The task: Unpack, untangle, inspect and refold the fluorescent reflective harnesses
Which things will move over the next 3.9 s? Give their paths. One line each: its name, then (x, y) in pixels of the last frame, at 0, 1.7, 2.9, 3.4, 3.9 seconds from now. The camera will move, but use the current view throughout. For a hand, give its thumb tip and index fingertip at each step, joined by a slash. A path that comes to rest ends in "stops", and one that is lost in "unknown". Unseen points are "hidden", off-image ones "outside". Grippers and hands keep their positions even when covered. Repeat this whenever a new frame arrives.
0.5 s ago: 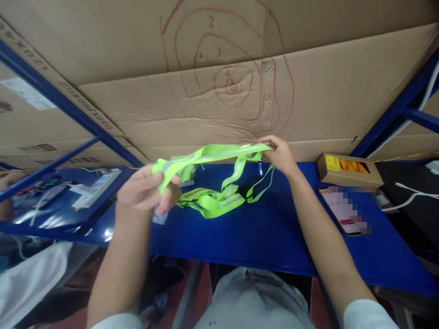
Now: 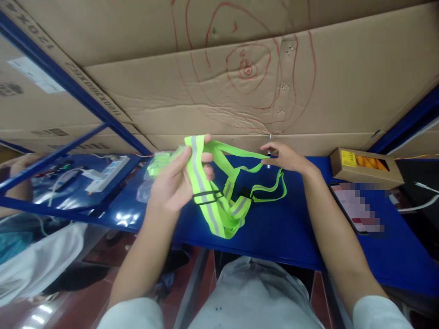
fluorescent yellow-green reflective harness: (226, 187) (238, 129) (212, 145) (205, 148) (204, 141)
left hand: (193, 145)/(206, 139) (236, 89)/(239, 33) (159, 69)/(172, 47) (141, 86)/(149, 49) (164, 101)/(167, 75)

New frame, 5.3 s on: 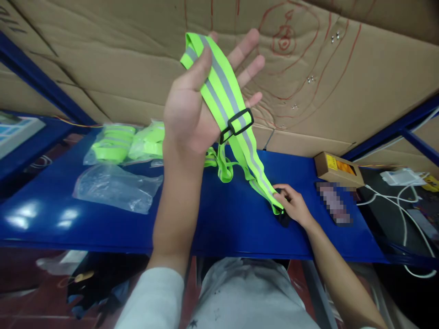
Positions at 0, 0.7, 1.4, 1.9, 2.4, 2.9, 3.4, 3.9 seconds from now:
fluorescent yellow-green reflective harness: (237, 133) (256, 118) (219, 125) (236, 131) (249, 119) (259, 138) (269, 149) (257, 132)
left hand: (204, 49)/(210, 35) (264, 58)/(252, 28) (178, 54)/(172, 25) (219, 43)/(254, 9) (252, 7)/outside (296, 47)/(311, 13) (290, 54)/(307, 30) outside
right hand: (274, 194)/(273, 190) (228, 170)/(238, 151) (234, 223)/(228, 228) (244, 212)/(263, 182) (241, 162)/(247, 147) (271, 159)/(269, 166) (259, 174)/(247, 171) (250, 203)/(237, 198)

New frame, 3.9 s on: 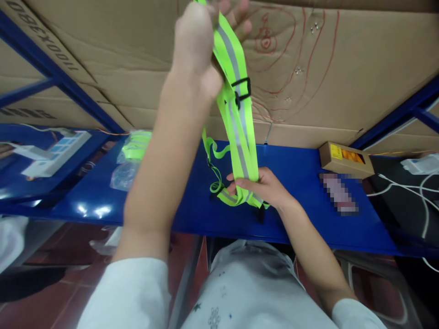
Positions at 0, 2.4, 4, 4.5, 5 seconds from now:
fluorescent yellow-green reflective harness: (237, 123) (284, 189) (264, 188) (255, 193) (241, 190)
left hand: (216, 17)/(222, 0) (232, 178)/(236, 177) (230, 189)/(244, 166) (224, 204)/(234, 178) (212, 178)/(224, 163)
right hand: (234, 183)/(227, 182) (382, 204)/(384, 196) (304, 213)/(296, 204) (303, 211)/(296, 197) (308, 229)/(311, 203)

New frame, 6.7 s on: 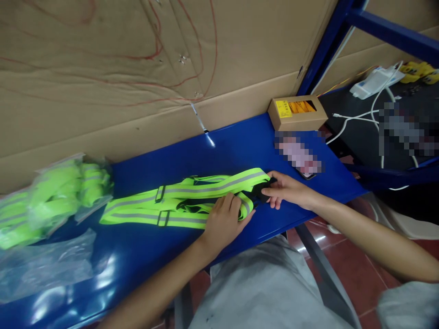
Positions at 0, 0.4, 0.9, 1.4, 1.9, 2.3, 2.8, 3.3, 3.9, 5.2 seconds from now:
fluorescent yellow-green reflective harness: (189, 199) (188, 198) (188, 196) (194, 190) (197, 187) (197, 183) (201, 172) (201, 172) (201, 173) (213, 182)
left hand: (252, 210)/(240, 207) (253, 210)/(241, 209) (253, 209)/(242, 208) (252, 204)/(241, 204) (253, 208)/(242, 206) (255, 211)/(243, 207) (243, 199)/(236, 202) (235, 190)/(228, 201) (231, 188)/(227, 199) (164, 175)/(164, 166)
right hand: (259, 193)/(263, 186) (257, 192)/(251, 184) (257, 179)/(255, 173) (251, 183)/(258, 176) (257, 180)/(261, 177) (252, 176)/(257, 174) (255, 180)/(258, 171) (247, 182)/(254, 170) (242, 189)/(247, 176) (253, 190)/(251, 170)

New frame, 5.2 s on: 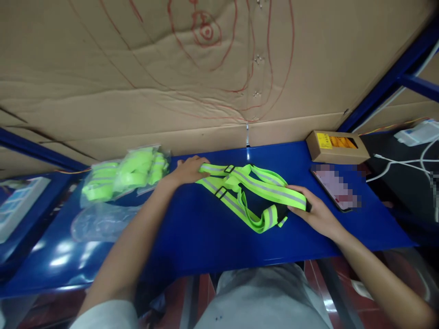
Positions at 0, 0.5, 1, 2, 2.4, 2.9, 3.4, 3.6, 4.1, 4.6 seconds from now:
fluorescent yellow-green reflective harness: (248, 189) (241, 193) (236, 196) (230, 195) (236, 193) (226, 189) (220, 193) (219, 194) (220, 191) (231, 195)
left hand: (209, 174)/(208, 166) (194, 171)/(190, 170) (201, 182)/(203, 175) (187, 181)/(180, 188) (198, 188)/(200, 182) (252, 211)/(249, 213) (251, 208)/(254, 202) (257, 229)/(253, 218) (239, 200)/(241, 199) (237, 192)/(235, 187)
right hand: (288, 205)/(287, 187) (297, 206)/(293, 195) (285, 203)/(281, 189) (260, 221)/(266, 208) (285, 217)/(281, 201) (272, 213)/(267, 201) (275, 205)/(276, 198) (270, 206)/(271, 196) (268, 216)/(264, 205) (267, 227)/(259, 213)

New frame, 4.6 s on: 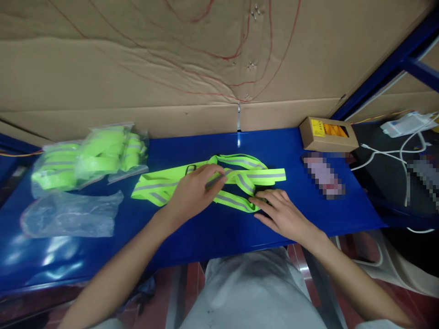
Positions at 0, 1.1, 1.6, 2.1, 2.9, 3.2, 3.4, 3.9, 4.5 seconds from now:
fluorescent yellow-green reflective harness: (219, 184) (223, 193) (221, 192) (226, 196) (224, 195) (226, 195) (223, 198) (215, 200) (221, 199)
left hand: (226, 181)/(225, 175) (188, 231)/(188, 222) (183, 229)/(190, 224) (175, 212)/(179, 214) (180, 202)/(185, 191) (178, 193)/(173, 187) (185, 184)/(185, 184) (197, 189)/(197, 181) (220, 194)/(223, 188)
right hand: (257, 215)/(250, 201) (248, 210)/(239, 211) (254, 203)/(244, 196) (262, 214)/(257, 202) (265, 220)/(257, 204) (264, 229)/(256, 206) (266, 231)/(256, 210) (272, 232)/(261, 211) (268, 232)/(258, 213)

